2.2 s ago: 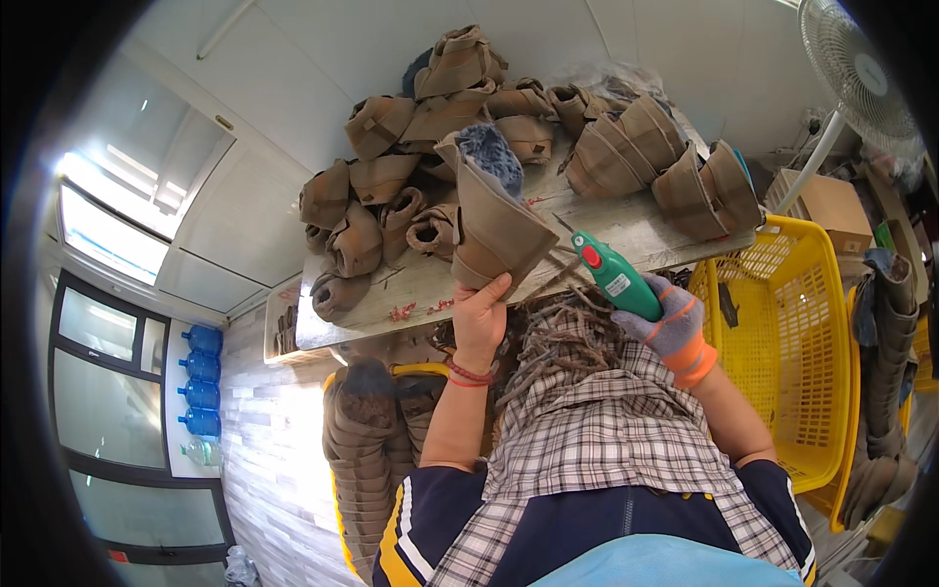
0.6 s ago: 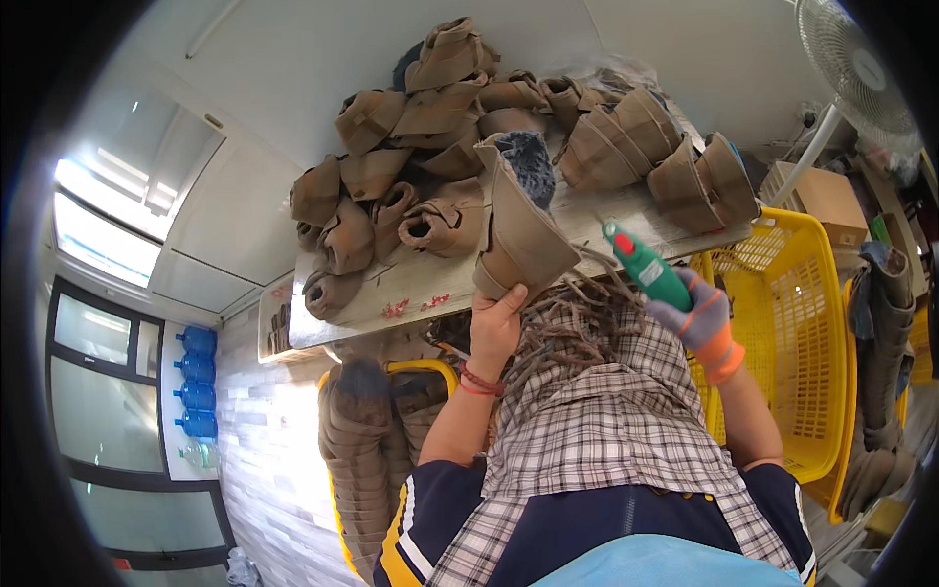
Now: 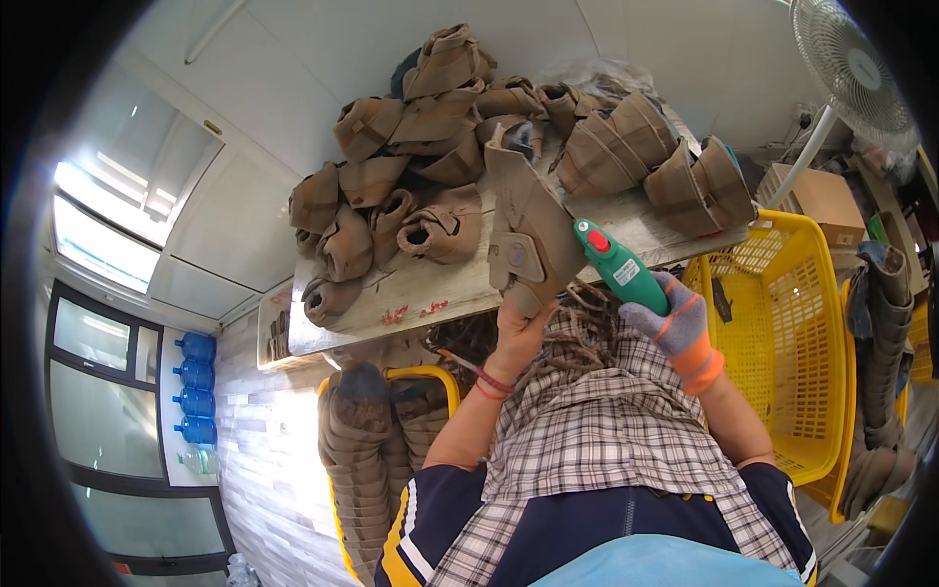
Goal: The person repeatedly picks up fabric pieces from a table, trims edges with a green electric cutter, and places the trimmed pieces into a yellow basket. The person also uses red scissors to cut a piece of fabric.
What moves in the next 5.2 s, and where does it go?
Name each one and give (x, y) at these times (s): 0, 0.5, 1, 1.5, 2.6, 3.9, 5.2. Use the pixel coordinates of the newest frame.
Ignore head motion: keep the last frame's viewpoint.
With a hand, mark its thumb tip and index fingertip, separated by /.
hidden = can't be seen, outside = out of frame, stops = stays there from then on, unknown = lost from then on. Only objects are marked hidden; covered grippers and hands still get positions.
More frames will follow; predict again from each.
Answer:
green electric cutter: (621, 267) (699, 265) (710, 283) (714, 288) (699, 285) (665, 291) (639, 306)
brown fabric boot upper: (528, 223) (399, 186) (392, 202) (429, 76) (539, 65) stops
brown fabric boot upper: (590, 163) (590, 163) (590, 163) (590, 163) (578, 170) (496, 259) (511, 280)
brown fabric boot upper: (616, 144) (616, 144) (616, 144) (616, 144) (604, 148) (536, 231) (548, 231)
left hand: (553, 305)/(552, 286) (406, 235)/(392, 218) (406, 249)/(382, 240) (426, 148)/(415, 149) (558, 175)/(553, 171) (446, 256)/(464, 242) (455, 277)/(476, 258)
right hand: (622, 310)/(636, 280) (692, 297)/(702, 284) (702, 309)/(710, 302) (702, 314)/(712, 304) (691, 312)/(701, 305) (665, 324)/(693, 285) (641, 341)/(665, 295)

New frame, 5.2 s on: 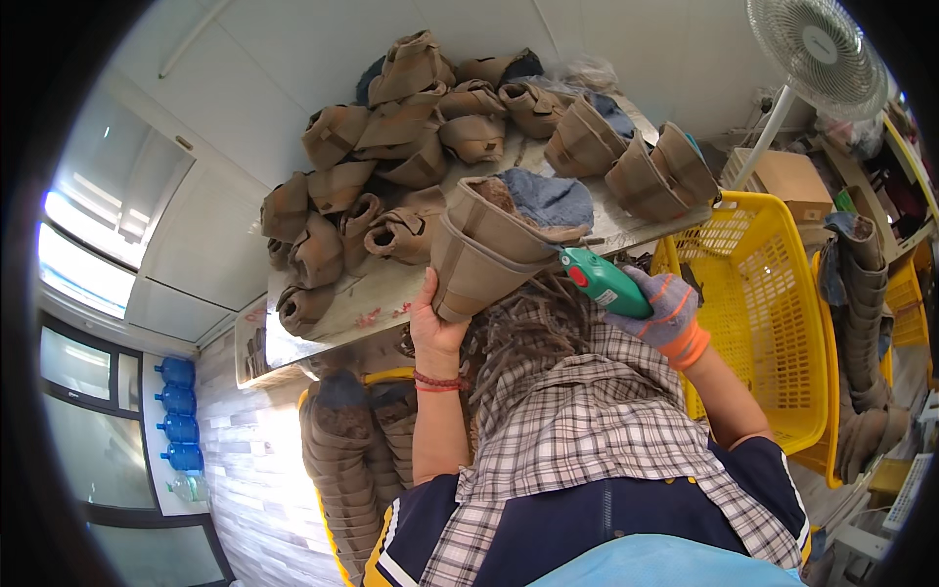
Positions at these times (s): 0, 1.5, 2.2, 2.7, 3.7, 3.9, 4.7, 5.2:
green electric cutter: (605, 283) (604, 232) (627, 203) (623, 233) (636, 253) (642, 251) (621, 255) (604, 241)
brown fabric boot upper: (478, 267) (488, 218) (508, 226) (491, 214) (482, 207) (485, 208) (506, 203) (492, 170)
brown fabric boot upper: (511, 217) (513, 126) (540, 142) (537, 185) (548, 226) stops
left hand: (425, 272)/(444, 253) (504, 304)/(510, 283) (503, 313)/(518, 290) (490, 259)/(488, 242) (408, 211)/(422, 196) (413, 213)/(428, 199) (432, 207)/(454, 186) (463, 229)/(459, 190)
right hand: (610, 317)/(629, 271) (603, 269)/(614, 250) (625, 225)/(628, 228) (622, 251)/(628, 254) (643, 282)/(666, 236) (647, 279)/(671, 234) (627, 290)/(646, 241) (608, 290)/(618, 237)

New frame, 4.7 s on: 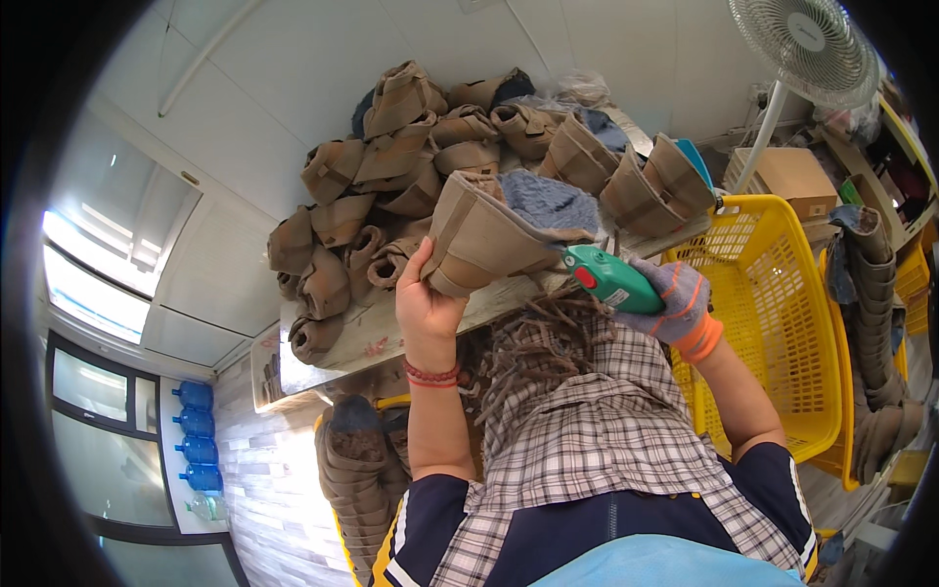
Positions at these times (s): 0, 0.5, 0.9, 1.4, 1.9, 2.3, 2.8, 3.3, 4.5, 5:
green electric cutter: (612, 280) (592, 269) (590, 250) (620, 233) (675, 244) (696, 261) (699, 273) (693, 278) (692, 270) (624, 290)
brown fabric boot upper: (494, 235) (469, 205) (469, 188) (510, 203) (507, 230) (383, 168) (312, 143) stops
brown fabric boot upper: (534, 257) (534, 257) (534, 257) (534, 257) (534, 257) (534, 257) (534, 257) (291, 129) (335, 113) (335, 113)
brown fabric boot upper: (572, 161) (572, 161) (572, 161) (572, 161) (572, 161) (572, 161) (572, 161) (572, 161) (507, 176) (454, 273)
brown fabric boot upper: (593, 141) (593, 141) (593, 141) (593, 141) (593, 141) (593, 141) (593, 141) (593, 141) (533, 144) (498, 241)
left hand: (422, 243)/(443, 221) (450, 266)/(445, 227) (500, 276)/(497, 252) (523, 305)/(539, 279) (516, 279)/(507, 264) (415, 205)/(397, 203) (479, 203)/(465, 197) (332, 159)/(302, 159) (468, 176)/(480, 169) (408, 275)/(416, 265)
right hand: (620, 315)/(635, 265) (598, 318)/(606, 263) (594, 297)/(606, 256) (623, 271)/(626, 258) (680, 271)/(677, 273) (698, 290)/(698, 293) (702, 299)/(701, 303) (695, 300)/(697, 306) (683, 302)/(697, 283) (634, 317)/(651, 271)

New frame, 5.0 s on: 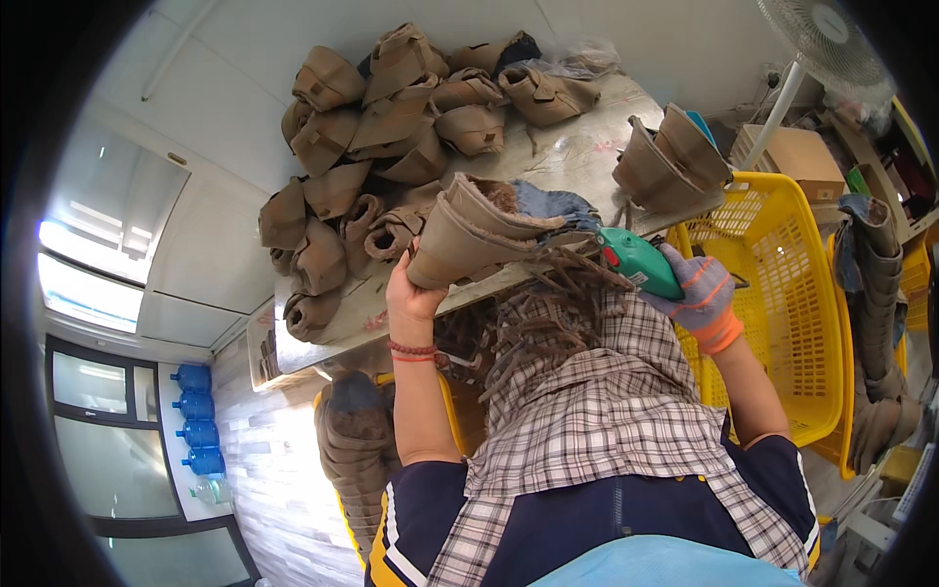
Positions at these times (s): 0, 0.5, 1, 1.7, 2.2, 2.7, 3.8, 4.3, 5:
green electric cutter: (640, 263) (654, 277) (642, 278) (621, 252) (632, 221) (668, 197) (636, 256) (664, 259) (647, 266)
brown fabric boot upper: (459, 242) (488, 250) (501, 247) (508, 215) (502, 193) (538, 212) (449, 201) (486, 203) (504, 204)
brown fabric boot upper: (506, 208) (541, 219) (552, 209) (529, 142) (525, 95) (570, 121) (532, 207) stops
left hand: (409, 245)/(416, 234) (435, 248)/(445, 236) (438, 246)/(451, 233) (490, 271)/(484, 236) (526, 286)/(528, 273) (533, 307)/(540, 285) (366, 210)/(386, 191) (412, 201)/(437, 183) (428, 204)/(452, 185)
right hand: (650, 291)/(669, 245) (662, 304)/(679, 258) (649, 310)/(669, 261) (621, 301)/(633, 251) (631, 267)/(641, 233) (667, 234)/(669, 222) (642, 289)/(666, 240) (669, 288)/(692, 244) (653, 294)/(676, 247)

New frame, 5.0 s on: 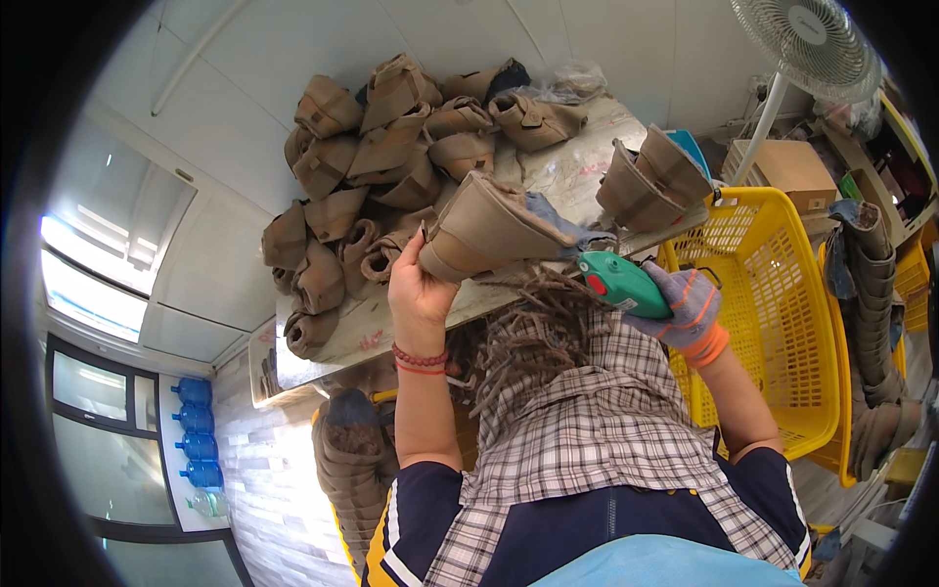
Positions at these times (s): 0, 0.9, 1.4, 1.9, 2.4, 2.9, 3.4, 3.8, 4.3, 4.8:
green electric cutter: (624, 285) (605, 248) (632, 228) (680, 214) (706, 252) (715, 269) (725, 279) (681, 264) (641, 264) (637, 267)
brown fabric boot upper: (487, 230) (494, 188) (519, 189) (476, 181) (450, 233) stops
brown fabric boot upper: (634, 189) (634, 189) (634, 189) (634, 189) (634, 189) (634, 189) (634, 188) (515, 155) (509, 192) (525, 196)
bunch of brown fabric trimmings: (537, 323) (537, 323) (537, 323) (537, 323) (560, 308) (552, 328) stops
left hand: (416, 231)/(438, 213) (492, 270)/(494, 243) (518, 299)/(535, 276) (454, 248)/(457, 226) (583, 264)/(585, 233) (577, 357)/(577, 357) (608, 181)/(610, 183) (476, 158)/(483, 140) (435, 191)/(445, 182) (456, 194)/(469, 184)
right hand: (631, 312)/(650, 265) (604, 295)/(616, 251) (631, 264)/(635, 248) (680, 249)/(680, 248) (703, 280)/(701, 284) (711, 299)/(712, 300) (719, 306)/(721, 306) (674, 296)/(693, 270) (641, 297)/(670, 255) (637, 301)/(666, 258)

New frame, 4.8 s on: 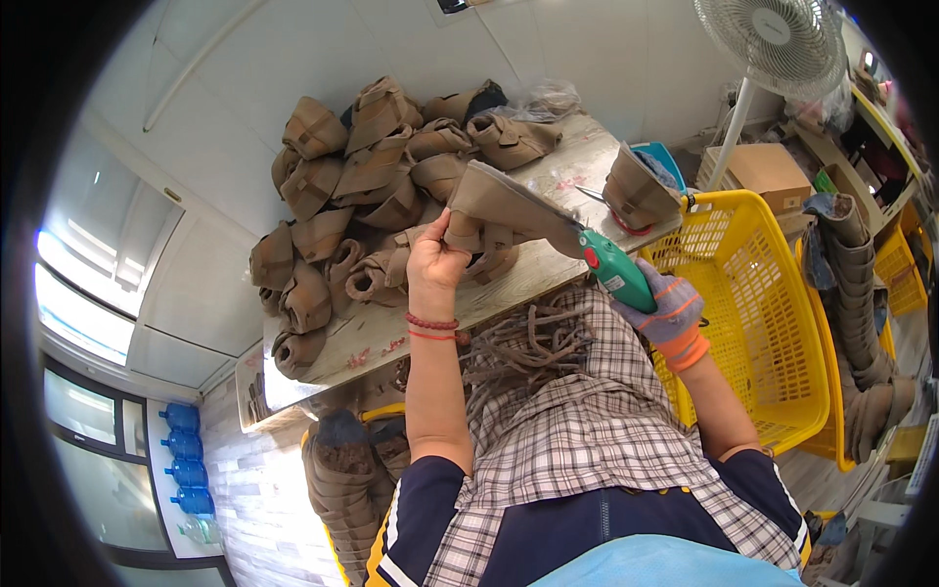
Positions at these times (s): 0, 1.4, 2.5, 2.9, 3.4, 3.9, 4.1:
green electric cutter: (616, 271) (610, 246) (688, 237) (717, 253) (721, 240) (622, 266) (622, 264)
brown fabric boot upper: (506, 210) (516, 183) (415, 150) (405, 171) stops
brown fabric boot upper: (640, 188) (640, 188) (640, 188) (640, 188) (595, 156) (480, 184) (493, 185)
left hand: (441, 210)/(453, 201) (520, 242)/(518, 217) (420, 196)/(419, 182) (583, 199)/(590, 212) (529, 148)/(548, 145) (409, 182)/(428, 178) (426, 184)/(447, 181)
right hand: (618, 304)/(643, 261) (606, 287)/(625, 248) (684, 268)/(688, 260) (710, 279)/(712, 277) (710, 272)/(722, 257) (625, 300)/(648, 258) (622, 301)/(650, 255)

